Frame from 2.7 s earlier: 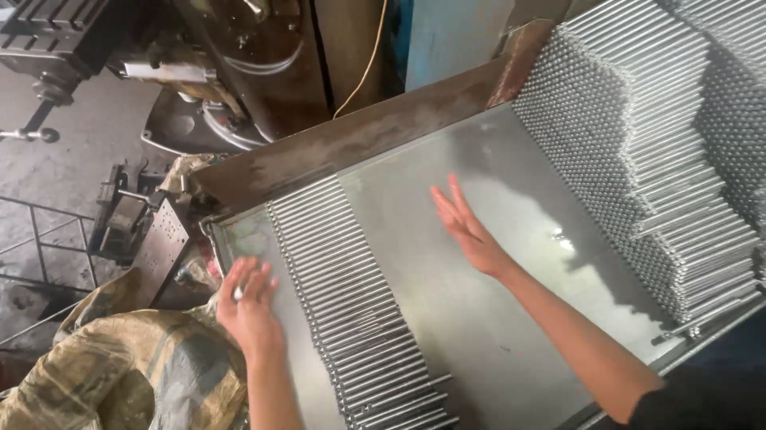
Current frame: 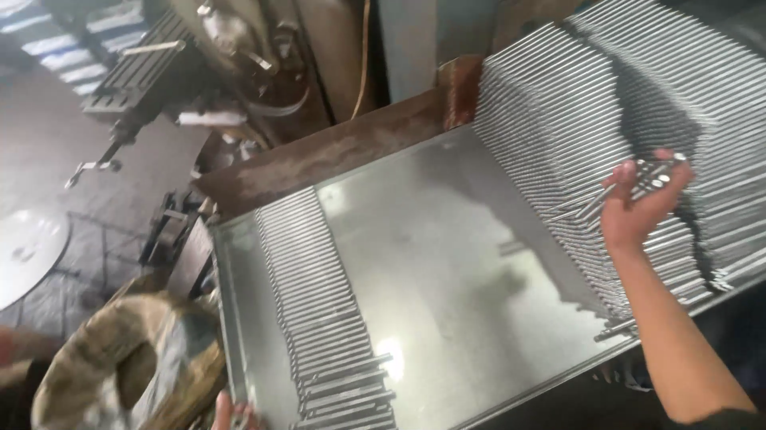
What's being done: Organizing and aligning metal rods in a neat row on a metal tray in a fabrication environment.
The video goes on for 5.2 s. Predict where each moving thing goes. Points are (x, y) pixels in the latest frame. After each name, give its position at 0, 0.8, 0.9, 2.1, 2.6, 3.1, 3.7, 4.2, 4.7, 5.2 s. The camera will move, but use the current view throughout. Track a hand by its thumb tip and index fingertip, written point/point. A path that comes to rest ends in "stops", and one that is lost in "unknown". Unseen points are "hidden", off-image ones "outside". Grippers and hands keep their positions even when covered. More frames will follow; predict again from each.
bunch of steel rods: (640, 182) (436, 314) (424, 317) (300, 372) (283, 372) (303, 358) (299, 364) (306, 372) (297, 388) (299, 382)
left hand: (230, 385)/(240, 396) (233, 417)/(258, 428) (241, 406)/(266, 414) (273, 341)/(284, 365) (253, 354)/(265, 375) (257, 349)/(278, 366) (226, 357)/(261, 358) (252, 363)/(278, 374) (251, 356)/(278, 367) (255, 363)/(276, 377)
right hand: (620, 166)/(640, 163) (409, 315)/(413, 310) (402, 325)/(402, 325) (308, 394)/(310, 393) (287, 401)/(290, 399) (301, 385)/(309, 377) (332, 371)/(306, 349) (319, 390)/(312, 368) (299, 405)/(299, 406) (304, 405)/(308, 406)

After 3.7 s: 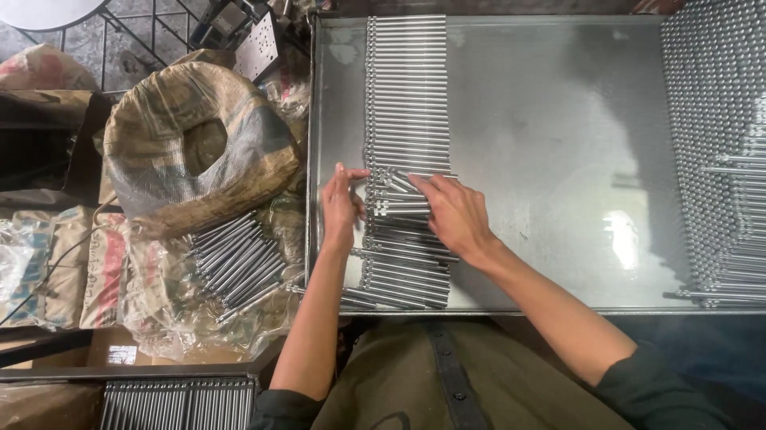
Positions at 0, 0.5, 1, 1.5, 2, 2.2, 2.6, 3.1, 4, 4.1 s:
bunch of steel rods: (405, 198) (403, 208) (413, 216) (414, 212) (423, 205) (406, 217) (406, 216) (406, 204) (404, 208) (402, 214)
left hand: (341, 159)/(370, 176) (357, 177)/(377, 199) (367, 169)/(388, 191) (366, 178)/(383, 200) (368, 176)/(385, 198) (375, 180)/(386, 203) (364, 172)/(386, 190) (355, 171)/(381, 186) (367, 171)/(392, 188) (369, 171)/(392, 190)
right hand: (435, 218)/(417, 187) (412, 229)/(407, 208) (412, 233)/(409, 234) (411, 235)/(416, 237) (410, 234)/(411, 224) (405, 233)/(413, 236) (408, 228)/(406, 228) (422, 217)/(410, 202) (413, 218)/(400, 207) (412, 220)/(397, 211)

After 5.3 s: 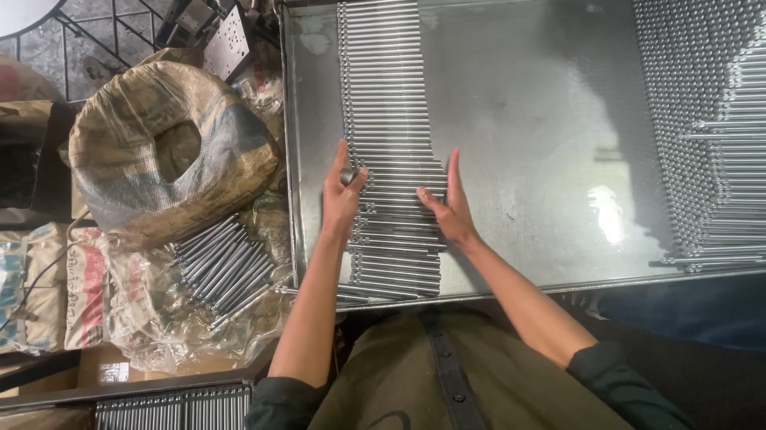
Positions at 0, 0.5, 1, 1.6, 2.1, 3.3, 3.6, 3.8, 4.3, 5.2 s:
bunch of steel rods: hidden hidden hidden (706, 184) (607, 170) (390, 231) (389, 228) (398, 239) (400, 233) (391, 248)
small metal ring gauge: (348, 177) (338, 200) (348, 216) (320, 218) (350, 221) hidden hidden hidden hidden hidden
left hand: (367, 171)/(342, 143) (359, 193)/(333, 163) (371, 207)/(342, 179) (308, 202)/(320, 205) (344, 202)/(360, 215) (340, 202)/(364, 215) (347, 192)/(365, 208) (313, 189)/(339, 206) (348, 200)/(364, 225) (348, 206)/(364, 232)
right hand: (415, 188)/(454, 149) (555, 164)/(567, 134) (758, 185)/(763, 175) (659, 210)/(694, 161) (600, 158)/(592, 163) (431, 246)/(412, 225) (425, 227)/(402, 216) (434, 228)/(414, 220) (403, 249)/(396, 251) (403, 265)/(398, 265)

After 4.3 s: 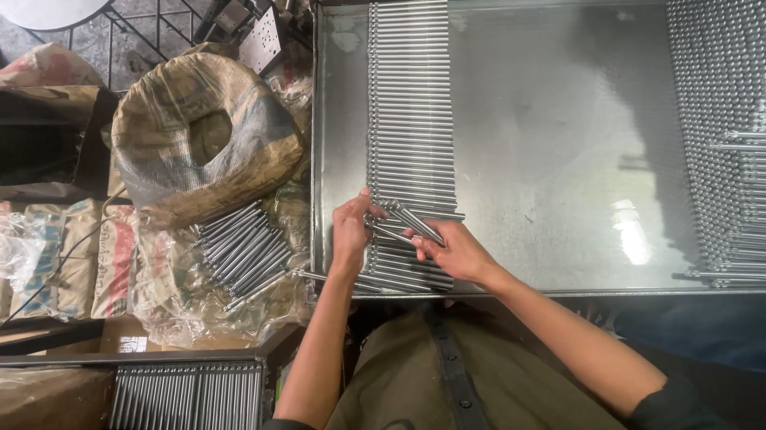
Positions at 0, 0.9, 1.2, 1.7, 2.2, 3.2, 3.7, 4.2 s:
bunch of steel rods: (413, 225) (403, 239) (395, 234) (397, 229) (399, 210) hidden hidden hidden
bunch of steel rods: hidden hidden hidden hidden hidden hidden (738, 205) (611, 197)
small metal ring gauge: hidden hidden hidden hidden hidden (326, 217) (331, 216) (342, 219)
left hand: (365, 189)/(378, 215) (365, 196)/(378, 222) (367, 202)/(388, 224) (371, 197)/(384, 221) (346, 190)/(370, 204) (317, 192)/(332, 208) (325, 190)/(337, 205) (338, 193)/(353, 210)
right hand: (415, 240)/(408, 242) (414, 256)/(409, 255) (409, 251)/(403, 251) (408, 242)/(410, 248) (429, 225)/(417, 213) outside (683, 225)/(742, 181) (616, 172)/(608, 186)

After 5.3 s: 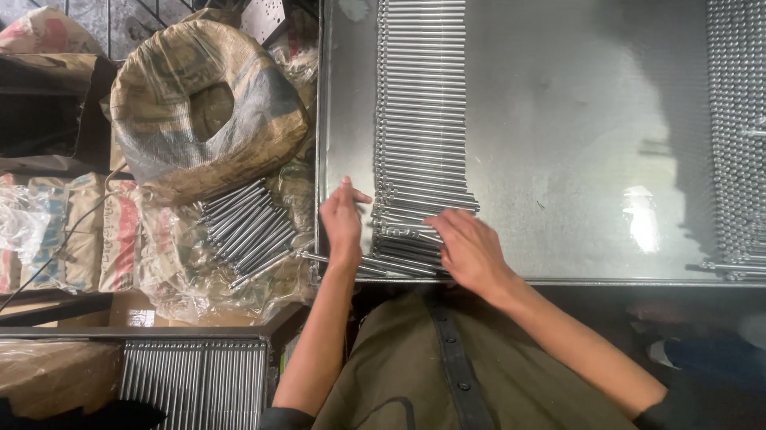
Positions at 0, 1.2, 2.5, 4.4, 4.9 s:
small metal ring gauge: hidden hidden hidden (355, 192) (361, 210)
left hand: (345, 183)/(367, 200) (377, 194)/(387, 221) (381, 176)/(393, 208) (356, 171)/(365, 177) (416, 258)/(419, 236)
right hand: (447, 246)/(431, 228) (433, 246)/(426, 233) (430, 229)/(423, 222) unknown

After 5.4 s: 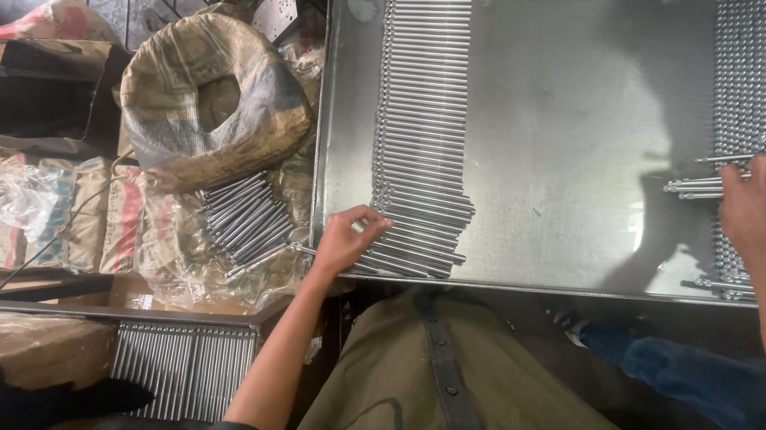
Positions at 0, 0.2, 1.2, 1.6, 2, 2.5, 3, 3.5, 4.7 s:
bunch of steel rods: (704, 186) (685, 176) (419, 220) (411, 226) (405, 227) (398, 238) (403, 223) (401, 227) (397, 228)
single steel rod: (725, 159) (709, 148) (647, 152) stops
left hand: (391, 224)/(386, 225) (373, 212)/(370, 221) (381, 175)/(392, 199) (346, 176)/(366, 199) (372, 189)/(381, 215) (364, 195)/(378, 222) (362, 183)/(382, 205) (340, 189)/(363, 209) (375, 187)/(391, 210)
right hand: (742, 190)/(738, 189) (712, 187)/(709, 177) (417, 240)/(424, 246) (439, 239)/(426, 220) (416, 244)/(419, 244) (410, 250)/(412, 250) (419, 241)/(419, 242) (423, 241)/(417, 231) (404, 231)/(392, 224)

